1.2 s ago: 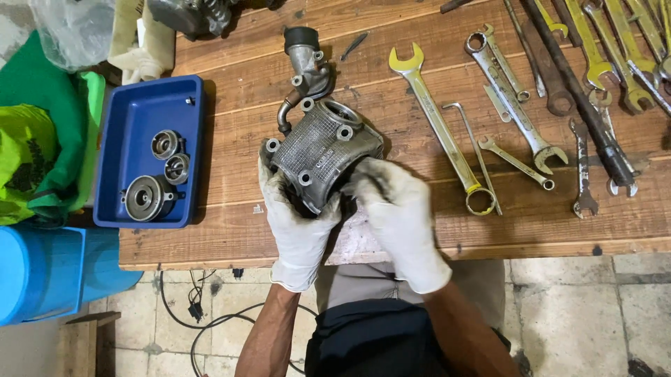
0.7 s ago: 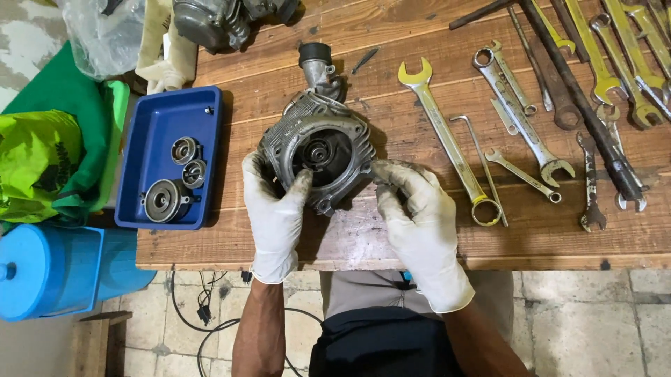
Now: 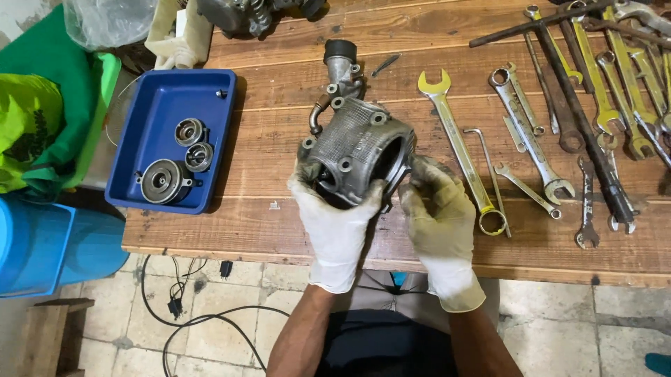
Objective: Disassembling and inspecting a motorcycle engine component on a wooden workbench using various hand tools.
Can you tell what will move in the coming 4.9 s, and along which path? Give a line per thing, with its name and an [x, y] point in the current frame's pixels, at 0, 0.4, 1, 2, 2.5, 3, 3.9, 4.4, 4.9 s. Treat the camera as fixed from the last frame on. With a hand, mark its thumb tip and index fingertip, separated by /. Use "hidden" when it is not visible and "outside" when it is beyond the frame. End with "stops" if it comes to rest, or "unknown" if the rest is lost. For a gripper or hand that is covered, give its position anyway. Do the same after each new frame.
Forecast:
grey metal cylinder head: [359, 153] [365, 156] [374, 156] [369, 158] [378, 151] [377, 151] [358, 160] [361, 161] [364, 161]
left hand: [385, 184]/[316, 163] [397, 190]/[327, 167] [389, 217]/[341, 187] [411, 213]/[352, 131] [411, 193]/[361, 131] [406, 191]/[357, 131] [349, 205]/[341, 128] [348, 203]/[338, 123] [354, 203]/[329, 123]
right hand: [403, 188]/[411, 162] [405, 189]/[412, 164] [393, 186]/[395, 170] [373, 157]/[377, 154] [393, 152]/[395, 144] [387, 161]/[393, 146] [393, 191]/[383, 177] [419, 206]/[417, 187] [397, 220]/[393, 200]

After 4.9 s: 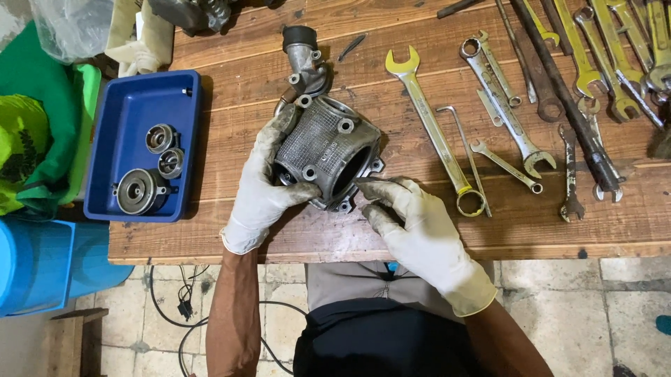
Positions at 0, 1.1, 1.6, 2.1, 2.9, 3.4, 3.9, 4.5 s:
grey metal cylinder head: [326, 153] [332, 152] [335, 153] [329, 152] [333, 152] [289, 129] [283, 127] [276, 126]
left hand: [320, 198]/[287, 117] [323, 192]/[290, 123] [320, 185]/[296, 115] [311, 187]/[285, 117] [333, 181]/[298, 118] [265, 126]/[254, 77] [253, 120]/[248, 76] [255, 134]/[255, 88]
right hand: [367, 211]/[362, 190] [384, 243]/[381, 206] [441, 258]/[444, 223] [467, 258]/[468, 222] [433, 265]/[430, 230] [395, 266]/[384, 233] [379, 266]/[367, 233] [367, 234]/[356, 208]

